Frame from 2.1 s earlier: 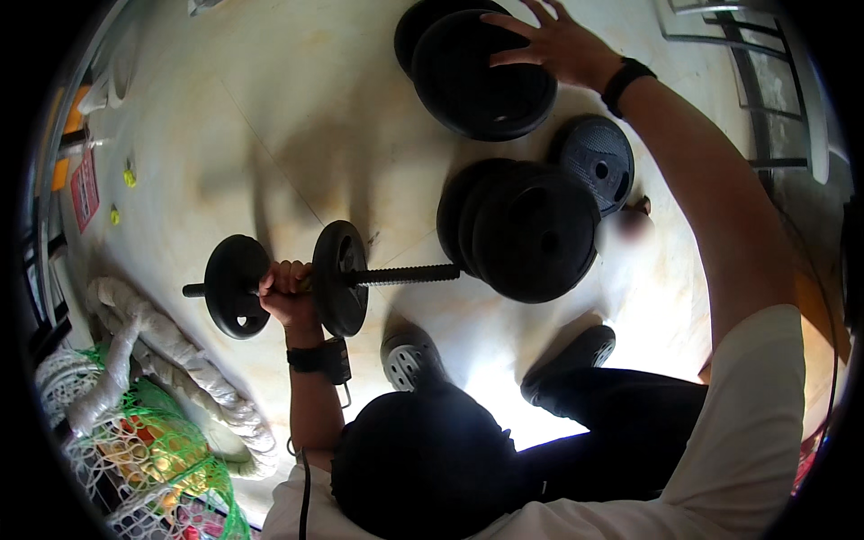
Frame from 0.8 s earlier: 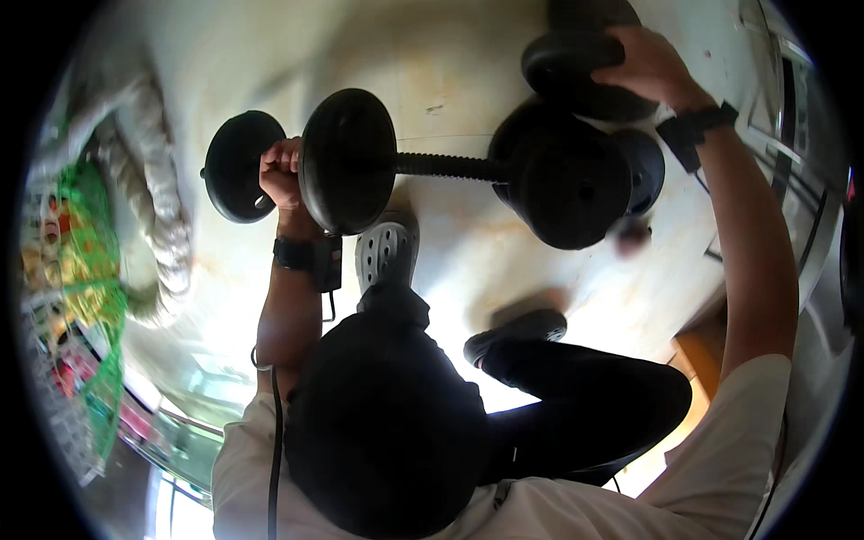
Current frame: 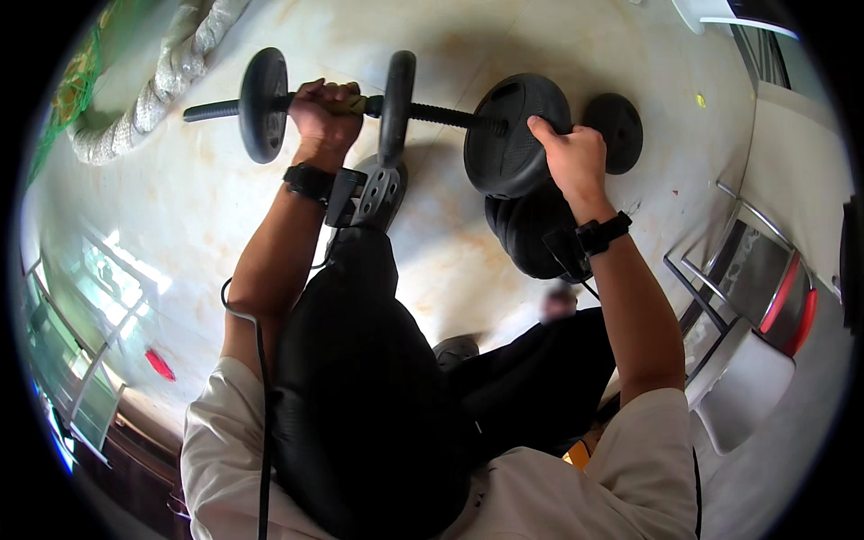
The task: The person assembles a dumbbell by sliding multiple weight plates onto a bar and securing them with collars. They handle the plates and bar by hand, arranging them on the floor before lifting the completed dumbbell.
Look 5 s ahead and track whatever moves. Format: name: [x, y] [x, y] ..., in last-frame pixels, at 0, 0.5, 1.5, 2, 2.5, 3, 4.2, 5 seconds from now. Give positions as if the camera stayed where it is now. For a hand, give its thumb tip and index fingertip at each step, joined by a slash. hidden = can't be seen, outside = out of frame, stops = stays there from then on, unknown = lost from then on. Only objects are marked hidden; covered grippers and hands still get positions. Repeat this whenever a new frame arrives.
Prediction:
dumbbell bar with yellow grip and small plates: [328, 103] [407, 115] [389, 123] [419, 77] [484, 68] [489, 58] [471, 66] [480, 88]
large black weight plate: [517, 135] [509, 142] [462, 156] [435, 153] [358, 77] [369, 11] [344, 63] [355, 64]
left hand: [322, 81]/[319, 97] [410, 91]/[406, 102] [387, 95]/[381, 109] [440, 55]/[427, 57] [501, 82]/[495, 72] [504, 76]/[498, 68] [478, 74]/[494, 65] [473, 96]/[501, 89]
right hand: [533, 120]/[555, 151] [523, 124]/[530, 152] [608, 177]/[598, 176] [554, 188]/[560, 182] [549, 193]/[555, 186] [551, 197]/[557, 186] [549, 174]/[555, 174] [612, 140]/[603, 151]

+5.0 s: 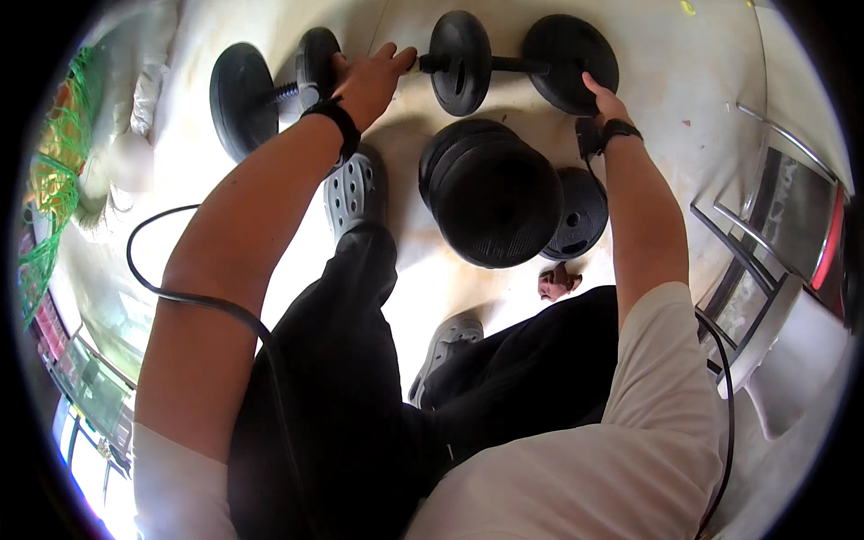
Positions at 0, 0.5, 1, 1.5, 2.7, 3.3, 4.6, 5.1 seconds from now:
dumbbell bar with yellow grip and small plates: [382, 67] [380, 65] [372, 70] [369, 70] [405, 73] [408, 59] [429, 73] [425, 74]
large black weight plate: [244, 103] [239, 98] [225, 107] [225, 115] [218, 133] [235, 131] [242, 115] [298, 89]
large black weight plate: [570, 63] [569, 60] [562, 58] [556, 55] [525, 60] [528, 56] [544, 65] [543, 66]
left hand: [373, 80]/[403, 60] [374, 71]/[399, 57] [363, 80]/[390, 65] [365, 78]/[385, 62] [202, 118]/[159, 123] [226, 131]/[198, 131] [231, 98]/[208, 97] [305, 73]/[275, 61]
right hand: [579, 72]/[578, 90] [587, 75]/[588, 78] [570, 74]/[607, 61] [564, 73]/[600, 59] [524, 54]/[545, 44] [528, 53]/[552, 32] [397, 77]/[405, 76] [397, 82]/[396, 71]

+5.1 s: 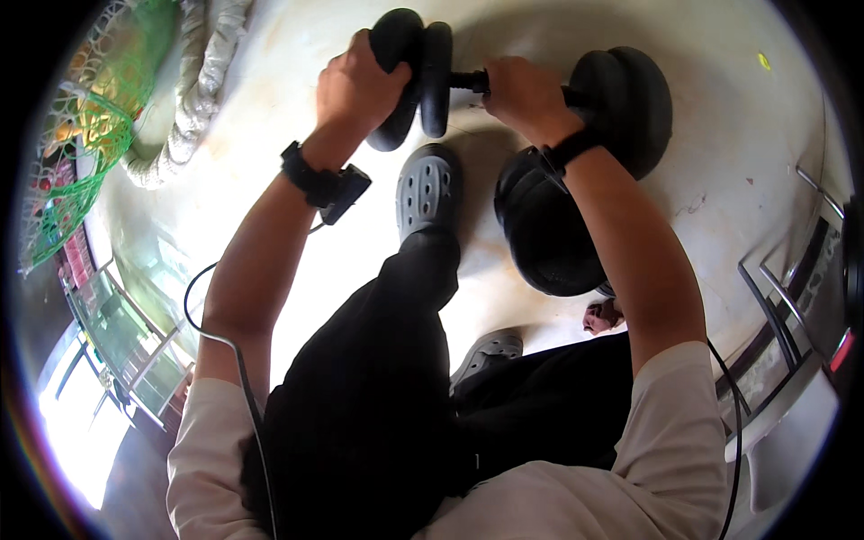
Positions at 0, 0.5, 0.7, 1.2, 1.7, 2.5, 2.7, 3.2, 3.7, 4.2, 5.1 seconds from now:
dumbbell bar with yellow grip and small plates: [520, 88] [514, 88] [498, 86] [510, 90] [503, 91] [503, 93] [503, 96] [501, 113] [494, 127] [476, 120] [489, 188]
large black weight plate: [394, 78] [382, 77] [366, 81] [405, 78] [395, 81] [394, 79] [396, 81] [401, 88] [404, 73] [389, 63] [374, 135]
large black weight plate: [641, 111] [640, 118] [626, 112] [612, 110] [605, 109] [610, 113] [611, 114] [607, 123] [604, 144] [592, 140] [611, 225]
left hand: [404, 64]/[373, 44] [374, 91]/[384, 64] [362, 88]/[362, 80] [395, 87]/[392, 75] [394, 95]/[393, 76] [392, 93]/[391, 81] [396, 95]/[394, 85] [400, 95]/[391, 95] [395, 84]/[383, 89] [381, 77]/[376, 79] [374, 146]/[378, 135]
right hand: [495, 92]/[495, 80] [645, 136]/[643, 118] [625, 125]/[628, 114] [614, 116]/[618, 113] [608, 111]/[611, 103] [612, 120]/[616, 112] [609, 116]/[613, 110] [609, 128]/[613, 130] [608, 157]/[614, 153] [605, 147]/[607, 147] [611, 232]/[615, 231]

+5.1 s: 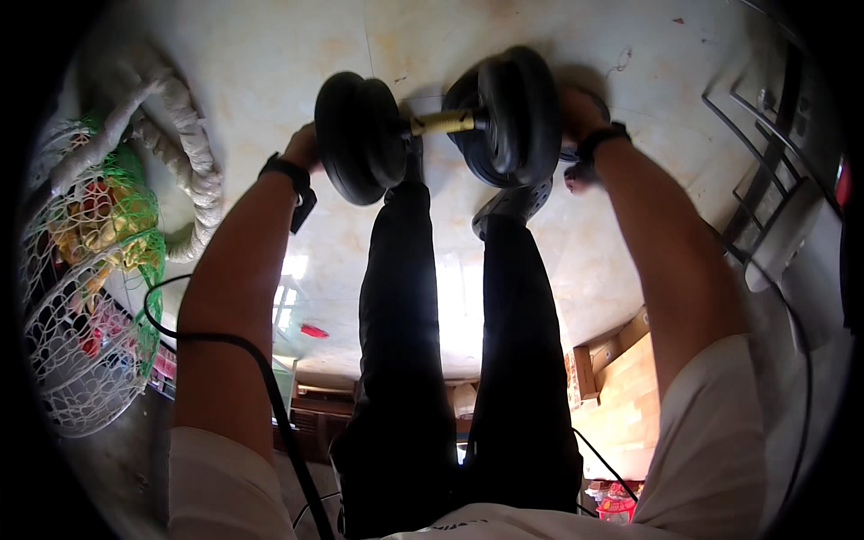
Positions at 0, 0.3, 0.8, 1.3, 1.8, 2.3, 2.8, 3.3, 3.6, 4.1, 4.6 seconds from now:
dumbbell bar with yellow grip and small plates: [443, 121] [465, 176] [512, 171] [516, 163] [508, 170] [495, 155] [473, 169] [452, 172] [475, 175] [532, 167] [553, 164]
large black weight plate: [343, 139] [371, 168] [434, 142] [439, 131] [425, 153] [413, 137] [396, 139] [390, 119] [413, 136] [460, 129] [482, 135]
large black weight plate: [537, 115] [552, 192] [580, 203] [582, 195] [580, 192] [565, 180] [538, 199] [501, 220] [533, 213] [589, 195] [613, 190]
left hand: [348, 143]/[346, 132] [370, 171]/[362, 160] [426, 145]/[418, 133] [436, 138]/[427, 120] [425, 155]/[417, 134] [413, 144]/[403, 128] [398, 139]/[389, 127] [389, 107]/[380, 107] [417, 129]/[416, 124] [459, 116]/[460, 112] [473, 132]/[471, 115]
right hand: [542, 119]/[548, 115] [552, 191]/[556, 184] [579, 203]/[582, 201] [576, 192]/[580, 183] [585, 189]/[587, 185] [567, 177]/[570, 172] [541, 206]/[545, 202] [503, 223]/[505, 222] [539, 221]/[541, 221] [594, 201]/[598, 195] [618, 195]/[619, 190]

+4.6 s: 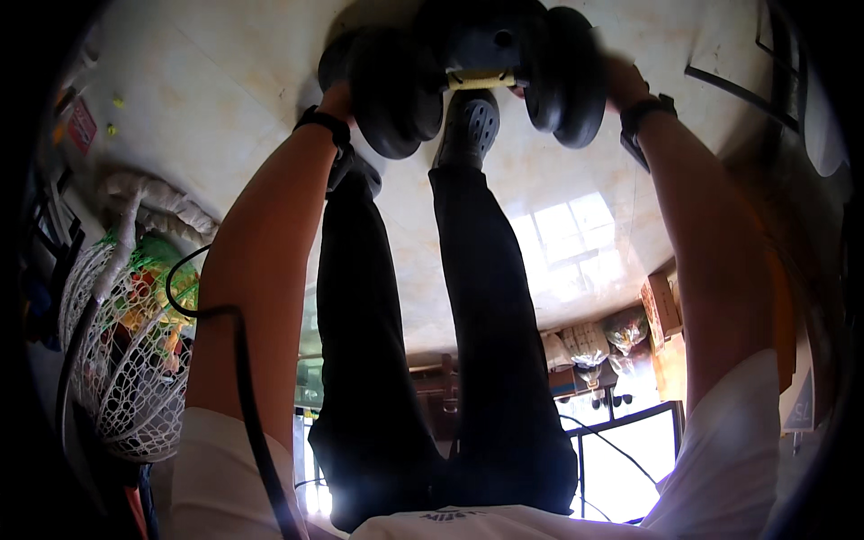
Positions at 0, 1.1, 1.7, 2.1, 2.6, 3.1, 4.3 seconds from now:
dumbbell bar with yellow grip and small plates: [481, 80] [455, 72] [435, 78] [443, 65] [445, 70] [444, 61] [359, 92]
large black weight plate: [378, 94] [361, 100] [355, 94] [362, 90] [356, 96] [356, 97] [290, 135]
large black weight plate: [576, 77] [549, 51] [519, 42] [531, 47] [538, 52] [538, 41] [444, 60]
left hand: [377, 94]/[374, 78] [362, 119]/[353, 102] [363, 117]/[360, 95] [372, 106]/[375, 76] [364, 119]/[351, 124] [363, 120]/[367, 104] [194, 165]/[196, 170]
right hand: [585, 81]/[588, 74] [512, 95]/[541, 89] [428, 60]/[425, 64] [458, 41]/[448, 39] [477, 44]/[473, 53] [464, 30]/[467, 50] [374, 62]/[382, 82]

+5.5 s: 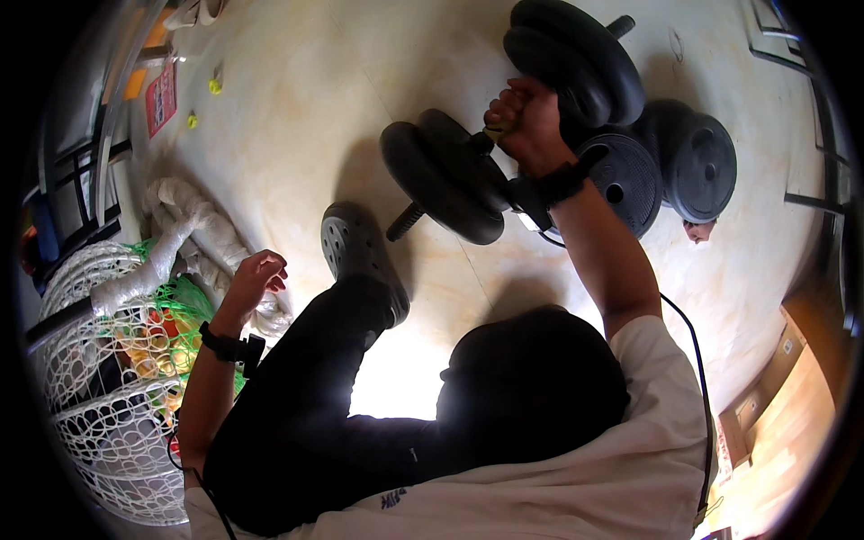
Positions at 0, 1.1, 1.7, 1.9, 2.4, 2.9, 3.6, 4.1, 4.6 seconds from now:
dumbbell bar with yellow grip and small plates: [513, 119] [521, 115] [515, 119] [518, 120] [502, 141] [499, 170] [499, 172] [516, 138] [533, 128]
large black weight plate: [435, 186] [452, 200] [442, 203] [444, 203] [464, 198] [477, 205] [482, 207] [459, 195] [464, 201]
large black weight plate: [612, 186] [600, 184] [604, 261] [593, 286] [473, 308] [410, 273] [395, 244] [404, 252] [416, 253]
left hand: [279, 262]/[283, 268] [421, 180]/[472, 141] [414, 174]/[466, 142] [416, 174]/[468, 144] [436, 171]/[488, 144] [457, 194]/[507, 153] [466, 222]/[512, 152] [381, 187]/[381, 210] [384, 198]/[391, 214]
right hand: [511, 80]/[523, 96] [625, 204]/[619, 207] [618, 296]/[636, 286] [602, 326]/[625, 307] [488, 339]/[483, 318] [417, 298]/[406, 278] [411, 276]/[409, 249] [411, 286]/[410, 260] [466, 276]/[468, 266]

